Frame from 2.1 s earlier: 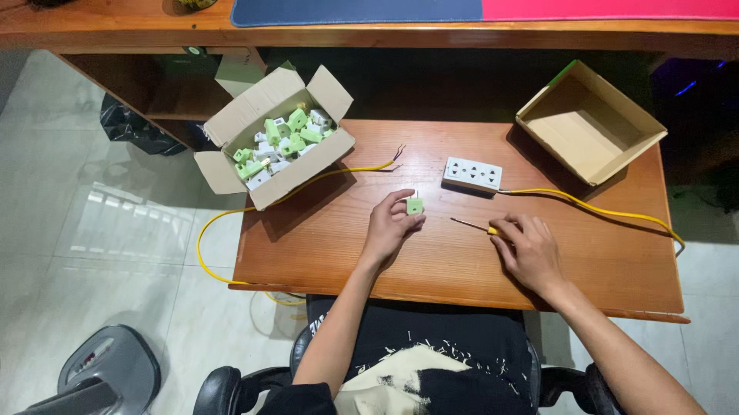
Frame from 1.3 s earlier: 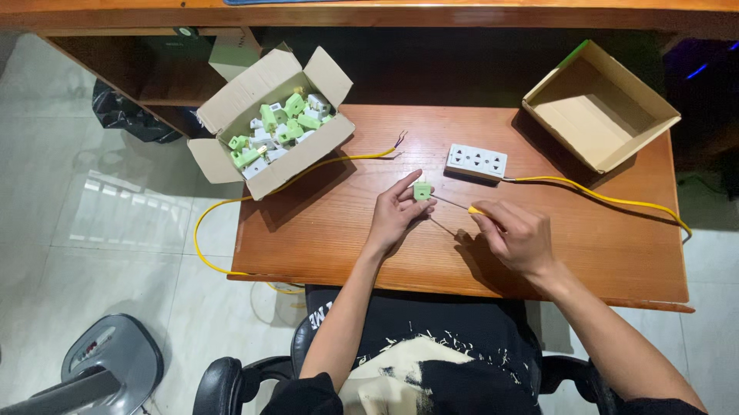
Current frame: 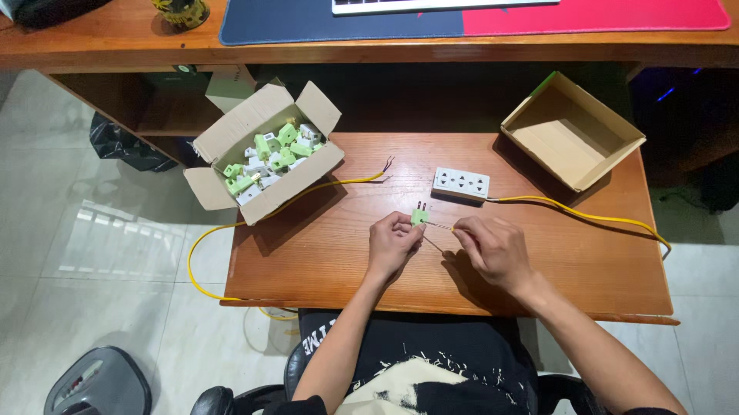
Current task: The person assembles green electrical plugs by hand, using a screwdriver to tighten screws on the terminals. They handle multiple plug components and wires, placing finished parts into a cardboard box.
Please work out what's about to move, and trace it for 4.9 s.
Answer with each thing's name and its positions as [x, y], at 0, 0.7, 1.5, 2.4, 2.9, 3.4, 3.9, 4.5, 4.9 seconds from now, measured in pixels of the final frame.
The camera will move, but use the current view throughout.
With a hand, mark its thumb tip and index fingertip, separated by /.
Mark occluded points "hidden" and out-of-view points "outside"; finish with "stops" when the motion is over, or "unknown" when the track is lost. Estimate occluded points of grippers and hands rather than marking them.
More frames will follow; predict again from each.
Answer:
right hand: [455, 231]/[457, 229] [455, 232]/[457, 228] [457, 235]/[451, 213] [450, 241]/[447, 209] stops

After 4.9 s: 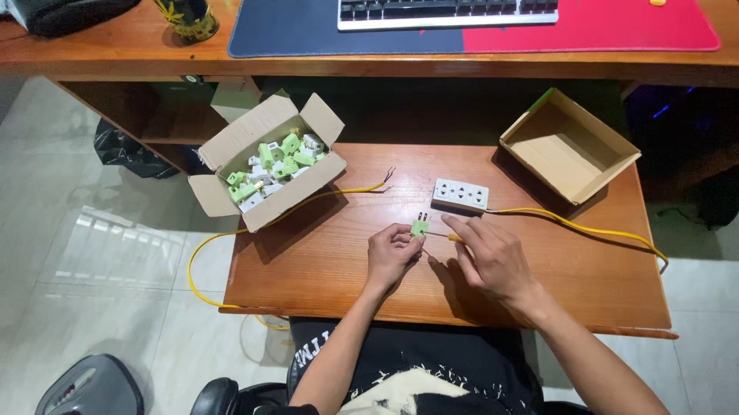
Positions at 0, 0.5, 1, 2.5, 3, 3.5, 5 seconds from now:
yellow-handled screwdriver: [451, 237] [454, 239] [454, 234] hidden [483, 240] stops
left hand: [424, 240]/[417, 231] [424, 241]/[418, 231] [425, 240]/[417, 229] [418, 229]/[418, 221] [418, 234]/[421, 216] [420, 235]/[418, 214] [412, 234]/[411, 215]
right hand: [454, 244]/[444, 222] [455, 242]/[447, 223] [456, 243]/[443, 223] [422, 242]/[420, 216] [420, 242]/[420, 217] [423, 238]/[421, 209] [423, 243]/[426, 209]

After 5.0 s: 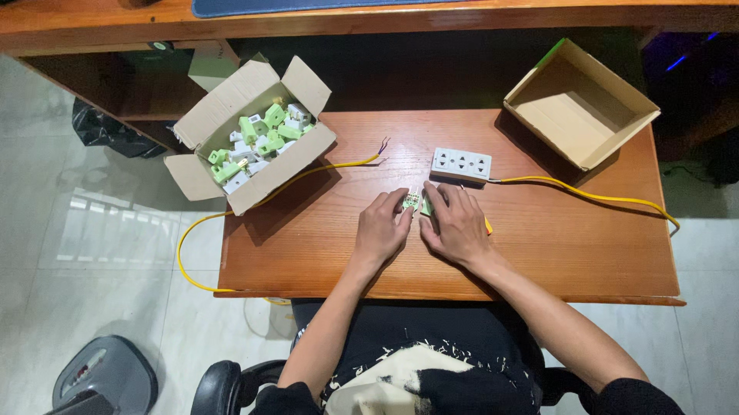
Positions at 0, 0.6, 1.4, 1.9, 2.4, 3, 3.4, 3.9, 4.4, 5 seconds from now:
empty cardboard box: [580, 105] [580, 105] [576, 106] [570, 112] [567, 114] [563, 116] [558, 115] [564, 112] [580, 109] [584, 109]
left hand: [410, 210]/[408, 190] [404, 211]/[405, 196] [401, 210]/[404, 197] [400, 209]/[404, 196] [401, 210]/[403, 196] [564, 150]/[583, 123] [554, 172]/[557, 160] [557, 166]/[556, 168] [556, 172]/[576, 165] [424, 195]/[435, 177]
right hand: [422, 219]/[424, 183] [639, 157]/[662, 139] [606, 135]/[637, 93] [612, 136]/[636, 95] [616, 138]/[648, 97] [608, 136]/[621, 95] [602, 135]/[608, 91] [600, 142]/[627, 90] [597, 147]/[663, 82] [688, 135]/[724, 99]

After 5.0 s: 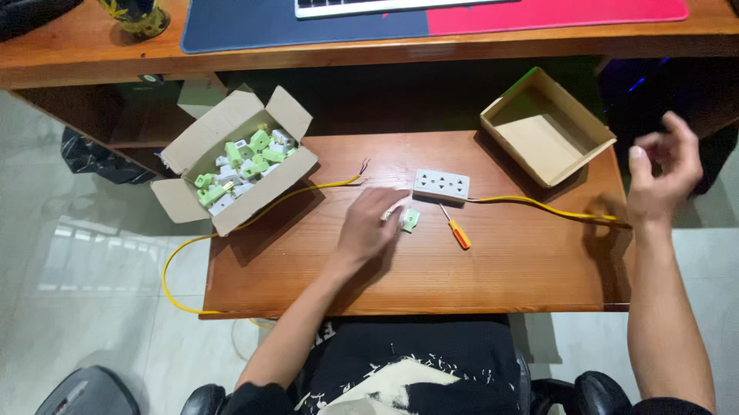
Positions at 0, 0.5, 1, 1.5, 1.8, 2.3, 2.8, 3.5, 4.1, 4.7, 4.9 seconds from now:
yellow-handled screwdriver: [454, 226] [454, 226] [443, 217] [391, 213] [391, 214] [392, 200] [405, 206] [395, 215] [416, 217] [392, 229] [390, 228]
green plug base half: [393, 222] [395, 222] [392, 220] [392, 214] [391, 211] [395, 216] [379, 213] hidden hidden hidden hidden
metal plug pin: hidden hidden hidden hidden hidden [401, 213] [396, 211] [388, 209] [390, 218] stops
left hand: [403, 211]/[412, 193] [399, 232]/[390, 208] [393, 232]/[390, 211] [391, 223]/[395, 202] [386, 219]/[393, 198] [393, 224]/[397, 203] [376, 223]/[377, 207] [385, 215]/[386, 208] [388, 218]/[393, 207] [385, 217]/[386, 210] [385, 217]/[386, 209]
right hand: [638, 149]/[665, 117] [422, 243]/[421, 225] [465, 228]/[473, 220] [442, 216]/[439, 213] [436, 217]/[432, 215] [408, 214]/[417, 206] [424, 215]/[426, 216] [409, 214]/[412, 217] [431, 220]/[439, 228] [423, 230]/[427, 233] [424, 230]/[426, 232]

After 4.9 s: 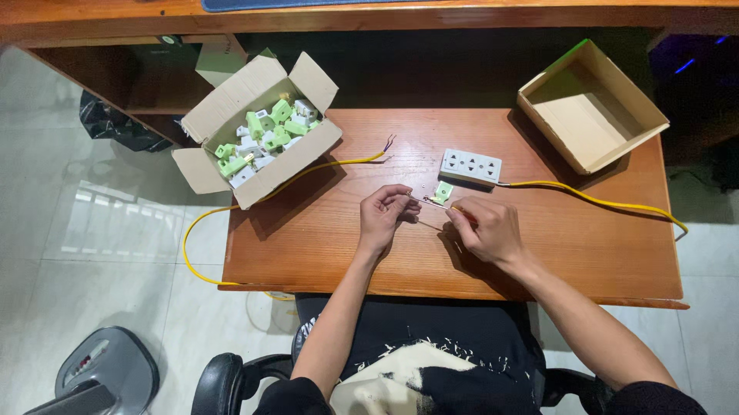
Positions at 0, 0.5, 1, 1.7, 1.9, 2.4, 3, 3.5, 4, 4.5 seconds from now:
yellow-handled screwdriver: [449, 210] [455, 207] [463, 199] [459, 201] [458, 204] [461, 203] [456, 192] [454, 204] [456, 207] [450, 199]
left hand: [408, 196]/[410, 188] [413, 199]/[412, 188] [418, 206]/[418, 193] [417, 205]/[417, 193] [418, 206]/[417, 194] [418, 206]/[418, 194] [414, 212]/[414, 200] stops
right hand: [450, 212]/[452, 214] [449, 210]/[452, 208] [463, 201]/[471, 192] [462, 202]/[458, 177] [465, 199]/[455, 182] [468, 200]/[459, 180] [454, 188]/[443, 164] [454, 203]/[444, 183] [459, 203]/[448, 178] [457, 193]/[442, 169]

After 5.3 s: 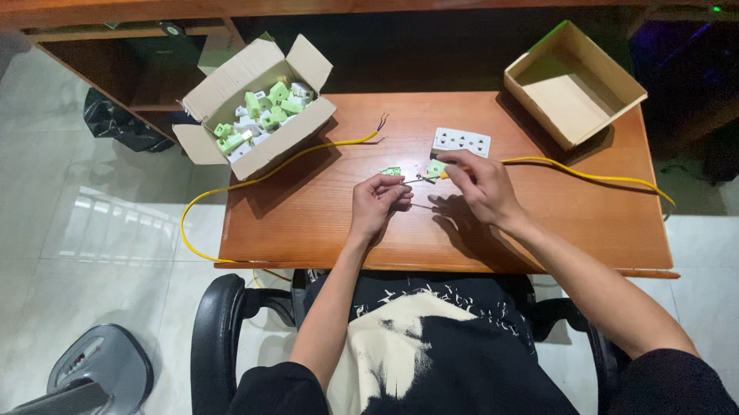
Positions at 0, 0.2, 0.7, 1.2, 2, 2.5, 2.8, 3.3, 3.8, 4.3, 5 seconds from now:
yellow-handled screwdriver: [445, 175] [447, 174] [451, 173] [449, 174] [451, 172] [467, 164] [473, 161] [472, 165] [467, 167] stops
metal plug pin: [403, 183] [405, 181] [406, 178] [406, 180] [408, 181] [410, 169] hidden hidden hidden hidden hidden
left hand: [406, 187]/[404, 176] [405, 185]/[404, 174] [408, 182]/[405, 171] [408, 184]/[405, 173] [412, 187]/[408, 175] [407, 180]/[411, 172] [422, 174]/[420, 171] stops
right hand: [447, 167]/[436, 156] [451, 162]/[440, 155] [454, 163]/[444, 160] [449, 173]/[441, 156] [456, 165]/[446, 152] [468, 155]/[460, 143] [475, 153]/[468, 141] [477, 154]/[469, 144] [471, 156]/[462, 148] [472, 156]/[464, 149] [468, 164]/[461, 141]

